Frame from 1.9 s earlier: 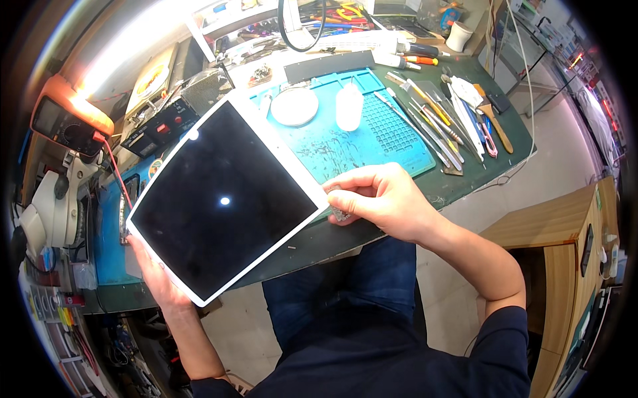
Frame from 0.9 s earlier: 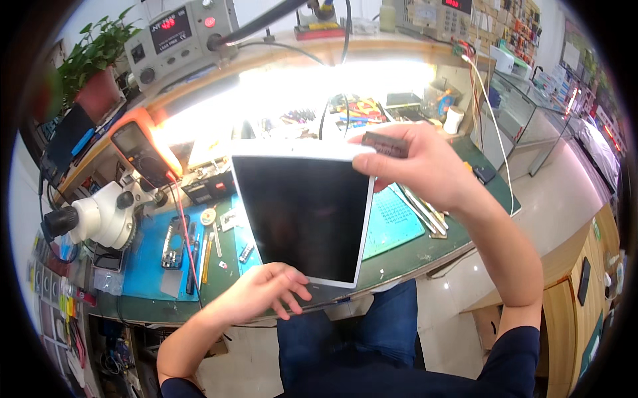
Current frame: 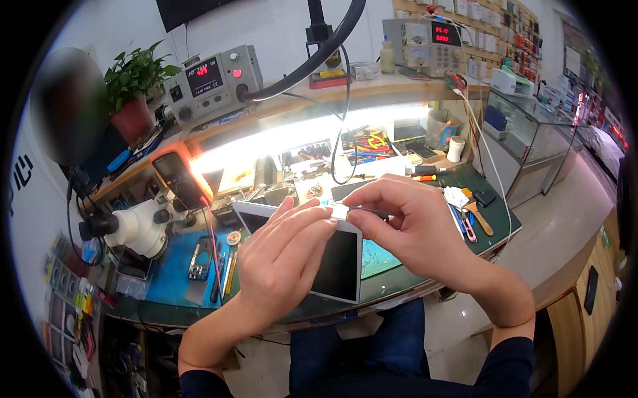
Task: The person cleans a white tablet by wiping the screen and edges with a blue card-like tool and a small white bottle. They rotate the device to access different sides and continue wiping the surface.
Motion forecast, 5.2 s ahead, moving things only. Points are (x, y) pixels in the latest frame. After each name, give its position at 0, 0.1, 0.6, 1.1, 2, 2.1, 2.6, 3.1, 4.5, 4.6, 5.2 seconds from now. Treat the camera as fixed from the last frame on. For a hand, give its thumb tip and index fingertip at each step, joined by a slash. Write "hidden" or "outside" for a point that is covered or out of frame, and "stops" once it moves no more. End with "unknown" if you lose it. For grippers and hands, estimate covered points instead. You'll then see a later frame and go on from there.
white tablet: (314, 254) (318, 255) (322, 259) (324, 263) (325, 269) (325, 270) (320, 261) (320, 266) (314, 271) stops
double-edge razor blade: (365, 212) (365, 214) (357, 218) (359, 221) (359, 226) (360, 226) (359, 224) (359, 237) hidden hidden hidden
left hand: (323, 232)/(327, 221) (325, 233)/(329, 222) (318, 238)/(323, 225) (315, 244)/(323, 230) (319, 247)/(323, 234) (319, 246)/(323, 235) (341, 255)/(325, 231) (337, 254)/(325, 235) (321, 274)/(303, 265) stops
right hand: (355, 216)/(350, 204) (356, 218)/(352, 206) (346, 222)/(342, 211) (344, 225)/(342, 214) (344, 228)/(341, 220) (343, 226)/(340, 219) (337, 226)/(335, 213) (341, 236)/(334, 231) (394, 242)/(397, 238) stops

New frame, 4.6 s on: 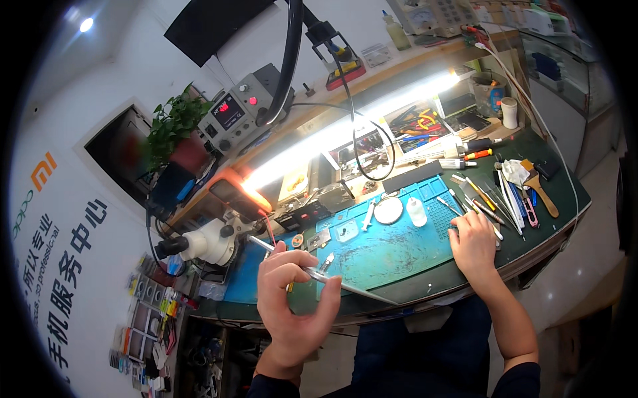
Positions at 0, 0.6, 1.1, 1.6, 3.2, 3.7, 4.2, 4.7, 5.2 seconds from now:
white tablet: (321, 277) (319, 278) (322, 274) (312, 274) (312, 273) (338, 254) (333, 243) (332, 246) (324, 262)
left hand: (335, 279)/(306, 275) (334, 280)/(306, 277) (314, 276)/(301, 275) (304, 285)/(300, 277) (296, 284)/(301, 274) (311, 257)/(311, 250) (323, 247)/(322, 236) (318, 253)/(315, 238) (327, 298)/(309, 299)
right hand: (451, 232)/(454, 226) (449, 233)/(454, 228) (389, 292)/(393, 259) (372, 293)/(362, 280) (369, 290)/(360, 279) (386, 279)/(386, 261) (485, 191)/(476, 174) (483, 195)/(481, 189) (462, 183)/(456, 176)

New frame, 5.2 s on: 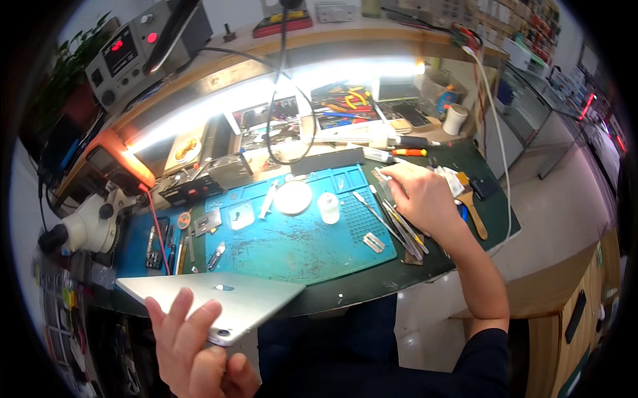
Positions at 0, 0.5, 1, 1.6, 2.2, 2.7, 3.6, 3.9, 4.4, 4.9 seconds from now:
white tablet: (219, 298) (208, 298) (205, 303) (177, 284) (179, 278) (152, 274) (227, 282) (223, 285) stops
blue plastic pry card: hidden hidden hidden hidden hidden (269, 168) (296, 300) (266, 321) (257, 319) (255, 318)
left hand: (232, 355)/(208, 350) (236, 366)/(225, 375) (240, 371)/(231, 381) (278, 323)/(256, 318) (270, 307)/(256, 294) (236, 292)/(228, 286) (207, 295)/(212, 287) (205, 297)/(211, 290) (202, 296)/(208, 293) (201, 300)/(210, 298)
right hand: (392, 184)/(386, 174) (352, 217)/(344, 181) (353, 229)/(354, 214) (176, 113)/(164, 104) (169, 96)/(163, 93) (280, 177)/(278, 165) (272, 298)/(280, 284) (251, 312)/(259, 306) (245, 312)/(252, 303) (245, 314)/(248, 301)

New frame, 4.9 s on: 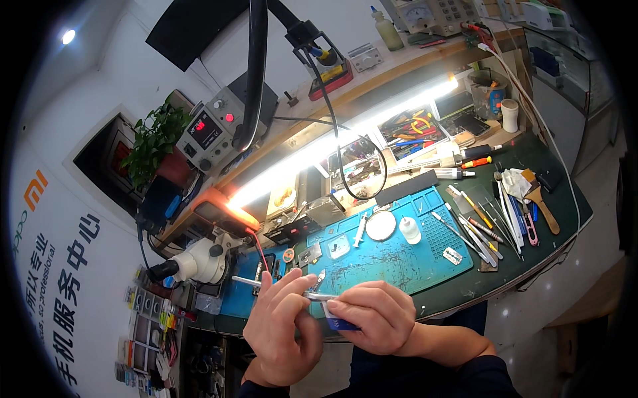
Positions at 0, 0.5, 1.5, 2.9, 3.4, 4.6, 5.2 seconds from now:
white tablet: (313, 296) (312, 297) (314, 297) (308, 295) (303, 300) (300, 295) (296, 295)
blue plastic pry card: (338, 317) (331, 319) (344, 321) (357, 325) (344, 327) (331, 312) (313, 271)
left hand: (298, 305)/(304, 300) (296, 307)/(303, 302) (293, 313)/(301, 305) (286, 309)/(296, 302) (278, 315)/(289, 307) (278, 303)/(288, 294) (288, 287)/(289, 279)
right hand: (332, 316)/(332, 302) (328, 318)/(324, 303) (341, 321)/(341, 305) (343, 320)/(349, 310) (339, 322)/(337, 315) (334, 317)/(324, 305) (323, 279)/(309, 267)

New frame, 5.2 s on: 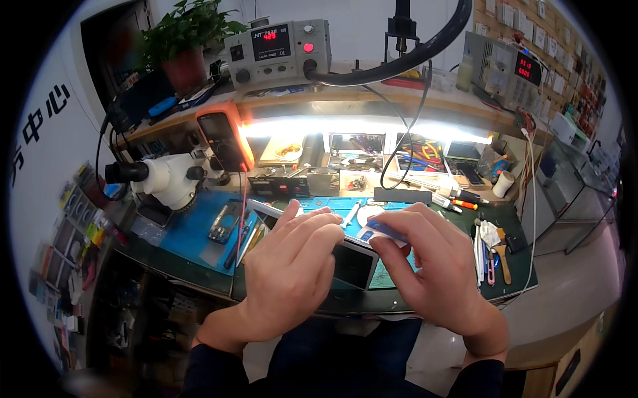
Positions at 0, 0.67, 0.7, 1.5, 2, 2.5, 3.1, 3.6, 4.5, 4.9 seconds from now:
white tablet: (334, 254) (321, 247) (321, 247) (312, 238) (323, 287) (332, 306) (333, 302) stops
blue plastic pry card: (380, 233) (361, 231) (360, 231) (375, 221) (406, 275) (394, 318) (391, 304) (389, 296) (389, 290) (386, 283)
left hand: (321, 242)/(337, 234) (328, 243)/(337, 230) (328, 243)/(337, 230) (266, 193)/(271, 178) (339, 224)/(328, 242) (347, 269)/(333, 275) stops
right hand: (381, 244)/(383, 227) (370, 246)/(369, 231) (368, 246)/(368, 230) (372, 230)/(372, 216) (401, 281)/(402, 282) (387, 326)/(388, 332) (384, 314)/(385, 321) (383, 305)/(383, 311) (383, 297)/(383, 303) (380, 290)/(381, 297)

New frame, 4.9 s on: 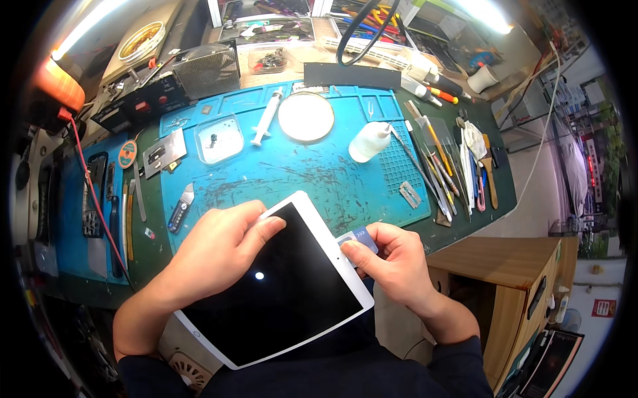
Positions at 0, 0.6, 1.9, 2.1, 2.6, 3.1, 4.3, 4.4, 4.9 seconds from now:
white tablet: (278, 285) (276, 286) (270, 287) (271, 287) (271, 287) (271, 287) (268, 275) stops
blue plastic pry card: (357, 241) (349, 226) (345, 217) (345, 217) (345, 217) (345, 217) (340, 214) (339, 212) (330, 198)
small white squeeze bottle: (369, 142) (369, 142) (382, 200) (383, 211) (386, 201) (394, 190) (366, 136) stops
left hand: (279, 223)/(254, 237) (281, 220)/(256, 236) (283, 205)/(258, 225) (282, 204)/(256, 224) (282, 204)/(253, 224) (281, 205)/(254, 225) (274, 200)/(256, 223) stops
right hand: (344, 247)/(346, 251) (336, 232)/(339, 236) (392, 202)/(366, 190) (394, 209)/(370, 202) (393, 204)/(371, 191) (398, 193)/(386, 173) (329, 225)/(334, 230) (327, 224)/(333, 228) (320, 211)/(322, 212)

